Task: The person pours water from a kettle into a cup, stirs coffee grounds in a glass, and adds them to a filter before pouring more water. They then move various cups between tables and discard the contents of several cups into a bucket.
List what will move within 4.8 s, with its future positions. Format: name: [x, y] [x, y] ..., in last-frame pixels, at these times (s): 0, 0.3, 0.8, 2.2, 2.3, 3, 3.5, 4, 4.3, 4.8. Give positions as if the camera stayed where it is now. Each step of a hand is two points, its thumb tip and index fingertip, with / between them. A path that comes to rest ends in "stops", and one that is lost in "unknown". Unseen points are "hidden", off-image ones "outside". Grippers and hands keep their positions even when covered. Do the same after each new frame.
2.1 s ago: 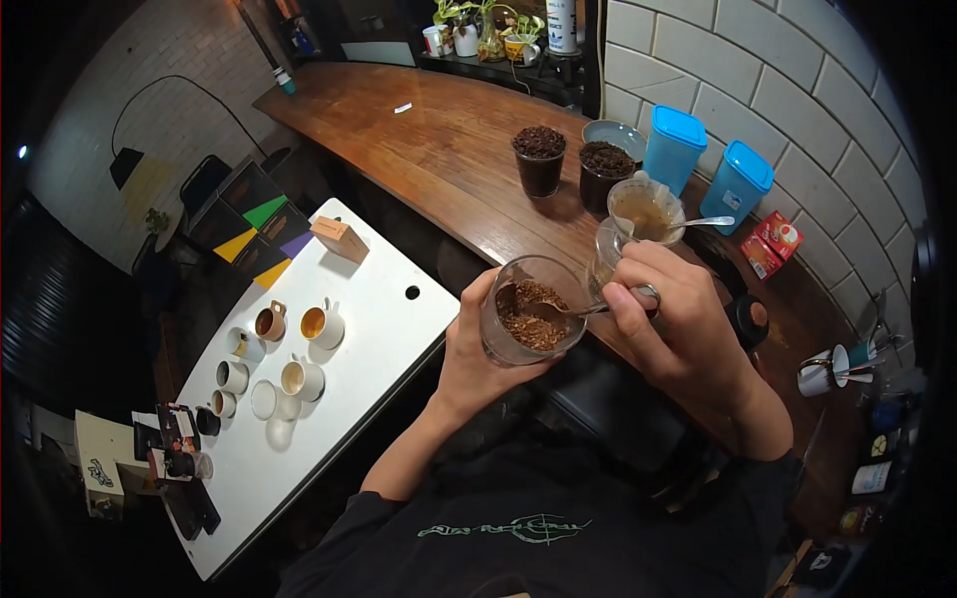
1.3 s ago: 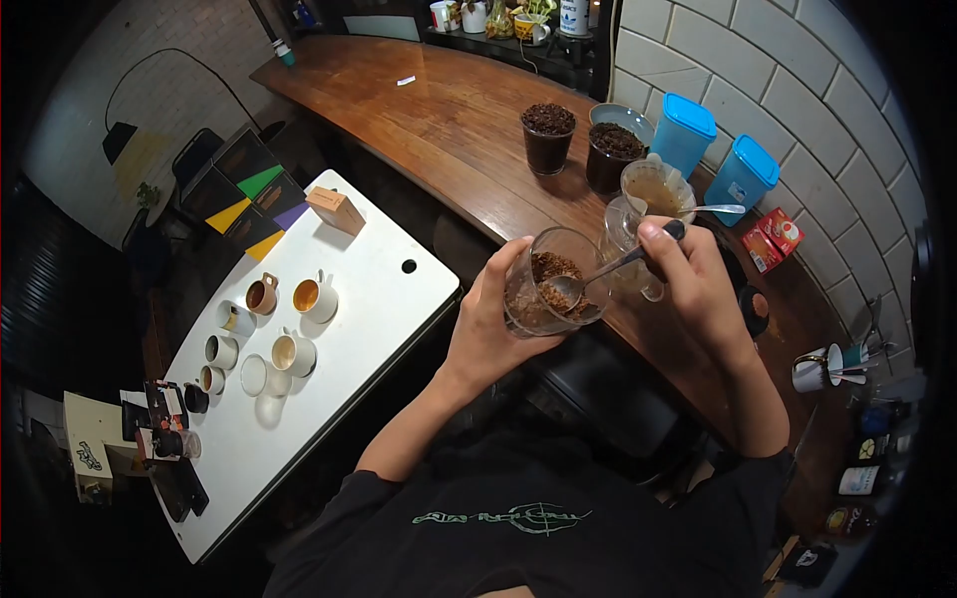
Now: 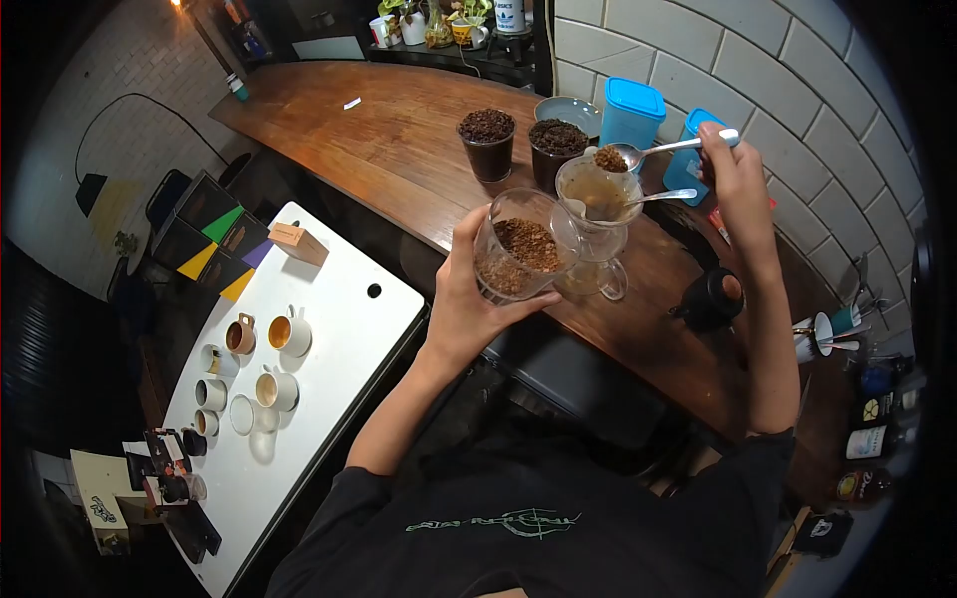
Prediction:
clear glass of coffee grounds: [522, 245] [511, 246] [495, 287] [206, 566] stops
metal scooping spoon: [658, 149] [656, 158] [527, 282] hidden hidden hidden hidden hidden hidden hidden
left hand: [557, 295]/[495, 204] [547, 295]/[483, 208] [528, 337]/[464, 244] [223, 559]/[205, 561] [221, 563]/[206, 568] [207, 562]/[197, 570] [213, 569]/[203, 573] [288, 519]/[282, 502] [439, 422]/[422, 380] [582, 251]/[552, 180]
right hand: [704, 124]/[705, 163] [687, 146]/[700, 162] [554, 269]/[572, 274] [210, 578]/[185, 557] [208, 584]/[185, 564] [221, 575]/[216, 565] [226, 548]/[231, 543] [295, 519]/[309, 521] [672, 352]/[659, 377] [667, 172]/[679, 202]

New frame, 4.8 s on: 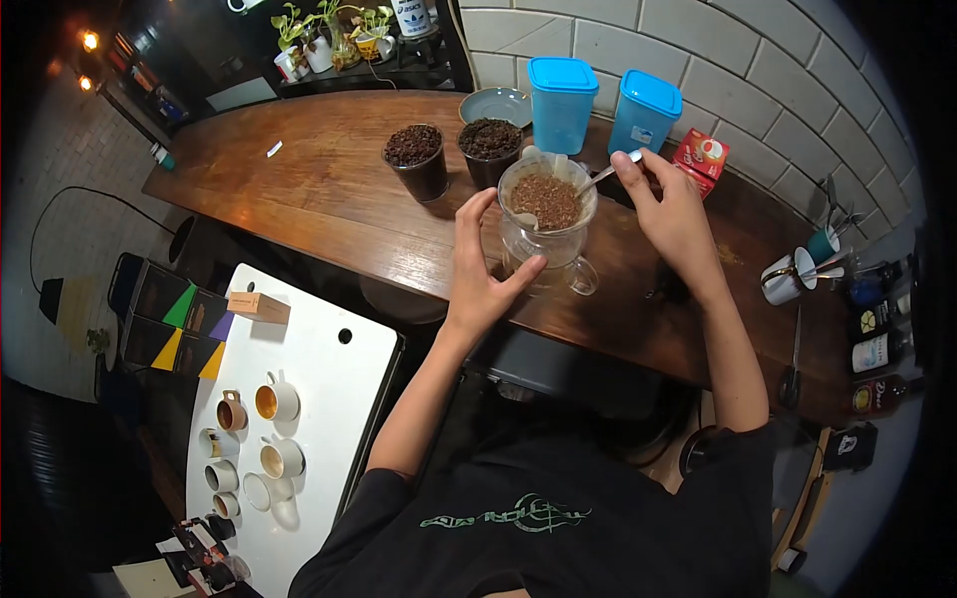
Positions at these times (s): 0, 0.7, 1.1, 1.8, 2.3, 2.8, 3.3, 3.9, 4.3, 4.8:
metal stirring spoon: [604, 173] [576, 181] [569, 182] [609, 162] [609, 162] hidden hidden hidden hidden hidden
left hand: [542, 261]/[493, 193] [557, 256]/[529, 205] [557, 256]/[529, 206] [434, 313]/[439, 312] [363, 448]/[377, 445] [286, 559]/[299, 558] [294, 586]/[293, 583] [269, 594]/[270, 575] outside outside
right hand: [616, 159]/[635, 185] [584, 174]/[587, 166] [575, 167]/[579, 160] [684, 136]/[698, 159] [406, 446]/[403, 447] [309, 532]/[313, 529] [262, 556]/[259, 554] outside/[253, 597] outside outside

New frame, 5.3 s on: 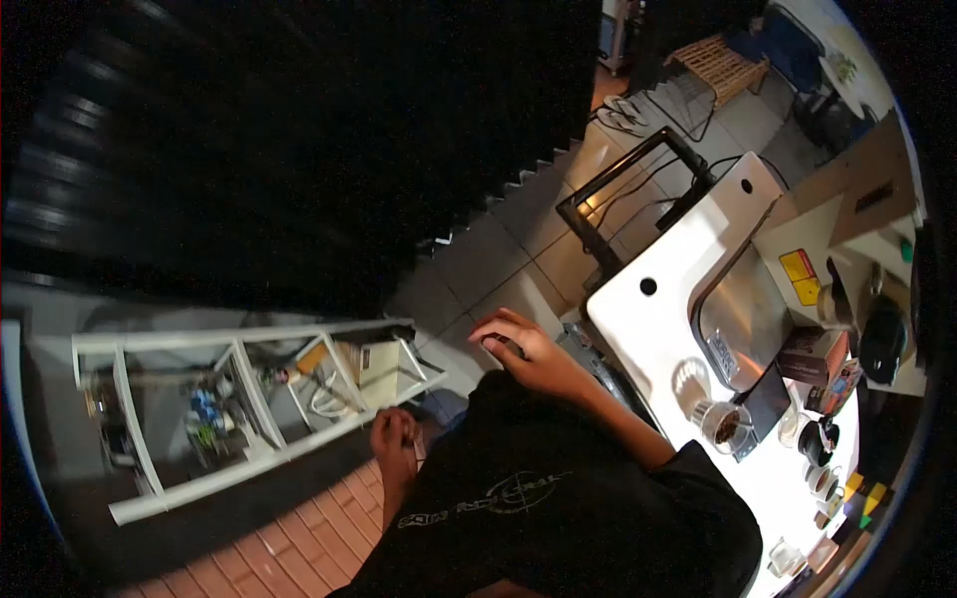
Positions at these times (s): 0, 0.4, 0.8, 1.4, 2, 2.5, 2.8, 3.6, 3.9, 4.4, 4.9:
left hand: [396, 413]/[405, 419] [381, 184]/[401, 193] [434, 45]/[460, 65] outside/[561, 3] outside [735, 4]/[734, 15] [811, 57]/[806, 59] [889, 174]/[885, 173] [904, 221]/[900, 219] [914, 323]/[911, 321] [868, 424]/[857, 430]
right hand: [488, 348]/[479, 341] [464, 150]/[459, 149] [505, 57]/[502, 58] [606, 12]/[602, 12] outside [760, 22]/[758, 23] [826, 70]/[823, 71] [887, 189]/[884, 186] [900, 231]/[898, 229] [901, 350]/[901, 347] [854, 413]/[846, 418]

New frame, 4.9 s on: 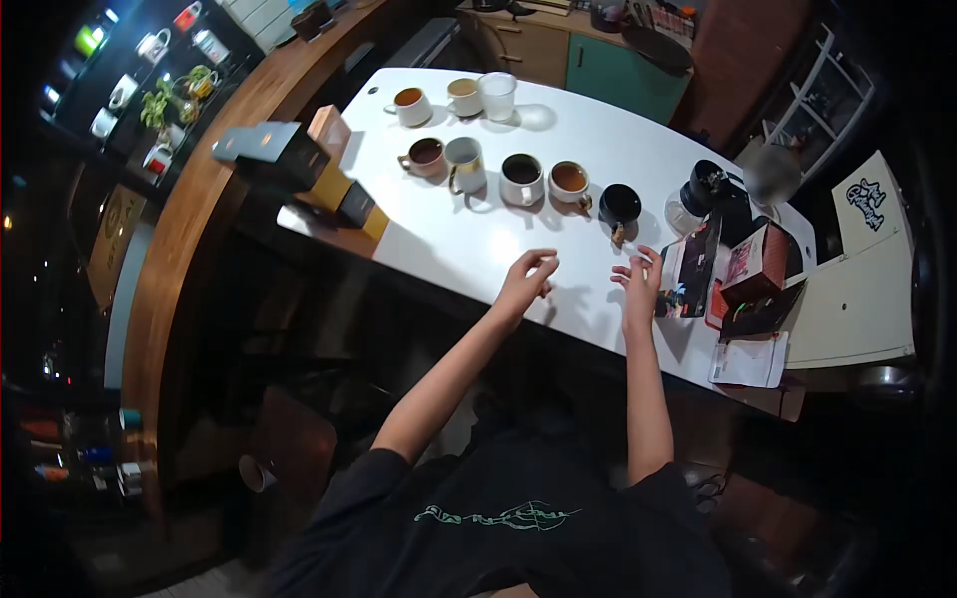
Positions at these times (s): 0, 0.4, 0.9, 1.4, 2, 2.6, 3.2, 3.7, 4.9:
cream cup of amber tea: [568, 182] [568, 182] [571, 181] [571, 193] [570, 195] [557, 217] [478, 281] [385, 458] outside
black cup: [619, 208] [619, 208] [620, 206] [621, 209] [622, 215] [607, 232] [545, 266] [426, 413] outside
left hand: [557, 263]/[555, 256] [596, 217]/[586, 207] [595, 199]/[594, 207] [570, 207]/[576, 224] [565, 207]/[574, 223] [547, 230]/[556, 246] [467, 304]/[480, 313] [387, 484]/[403, 487] outside
right hand: [633, 257]/[635, 249] [624, 240]/[621, 242] [621, 231]/[617, 236] [624, 231]/[619, 239] [631, 237]/[621, 246] [624, 252]/[617, 264] [573, 277]/[570, 289] [456, 416]/[462, 420] outside

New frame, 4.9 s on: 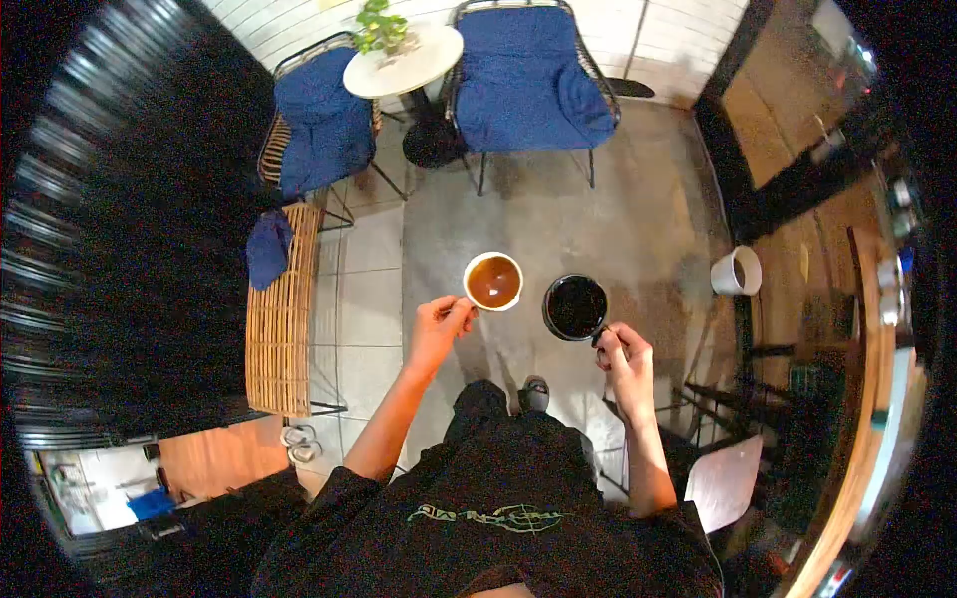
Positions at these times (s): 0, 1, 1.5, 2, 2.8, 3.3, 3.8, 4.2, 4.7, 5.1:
cream cup of amber tea: [492, 281] [390, 66] [394, 55] [396, 52] [396, 54] [396, 55] [396, 55] hidden hidden hidden
black cup: [574, 308] [424, 45] [418, 38] [419, 44] [419, 46] [419, 46] [419, 46] hidden hidden hidden
left hand: [467, 302]/[476, 316] [380, 74]/[385, 80] [387, 61]/[391, 65] [389, 57]/[392, 62] [385, 60]/[387, 65] [388, 50]/[386, 54] [458, 44]/[452, 53] [479, 280]/[479, 279] [578, 542]/[567, 534] outside
right hand: [604, 335]/[597, 346] [438, 45]/[437, 53] [429, 39]/[427, 44] [426, 46]/[424, 49] [427, 46]/[431, 48] [412, 41]/[414, 46] [459, 86]/[455, 84] [414, 363]/[420, 350] [475, 582]/[483, 568] outside

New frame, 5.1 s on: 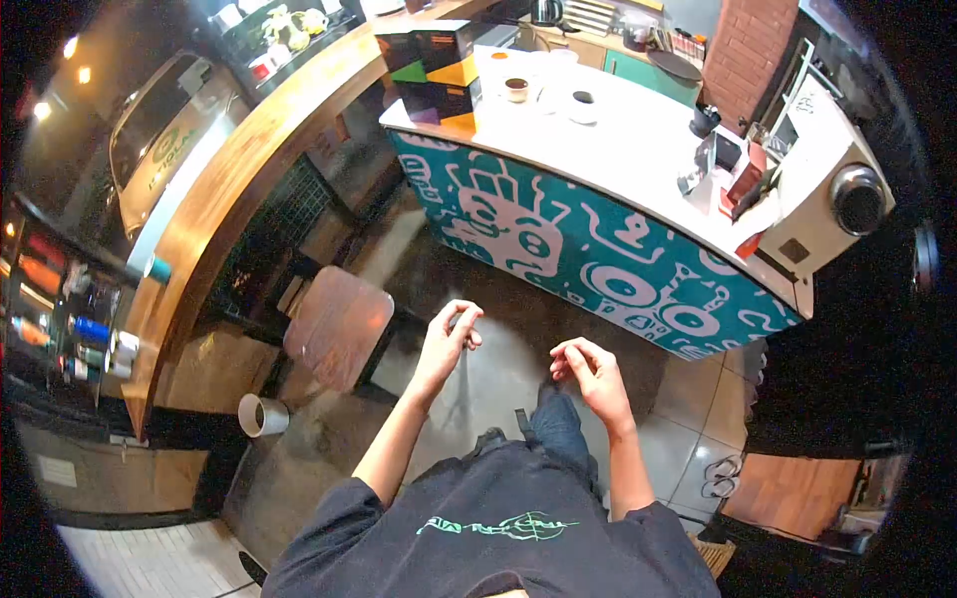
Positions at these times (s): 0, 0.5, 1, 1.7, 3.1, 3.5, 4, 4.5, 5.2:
brown cup: [516, 90] [516, 90] [517, 89] [519, 90] [518, 115] [465, 146] [326, 315] [236, 425] [135, 373]
white mug of dark coffee: [582, 106] [582, 106] [583, 106] [585, 102] [584, 113] [530, 129] [389, 243] [268, 371] [156, 357]
left hand: [476, 311]/[481, 316] [522, 101]/[515, 104] [505, 82]/[503, 87] [512, 93]/[516, 102] [507, 119]/[512, 125] [454, 154]/[460, 161] [314, 340]/[327, 343] [231, 450]/[243, 452] [132, 388]/[140, 390]
right hand: [571, 348]/[557, 355] [606, 124]/[603, 125] [587, 114]/[588, 117] [596, 106]/[592, 113] [601, 116]/[599, 128] [553, 123]/[559, 139] [411, 219]/[429, 238] [267, 350]/[288, 360] [144, 342]/[156, 353]

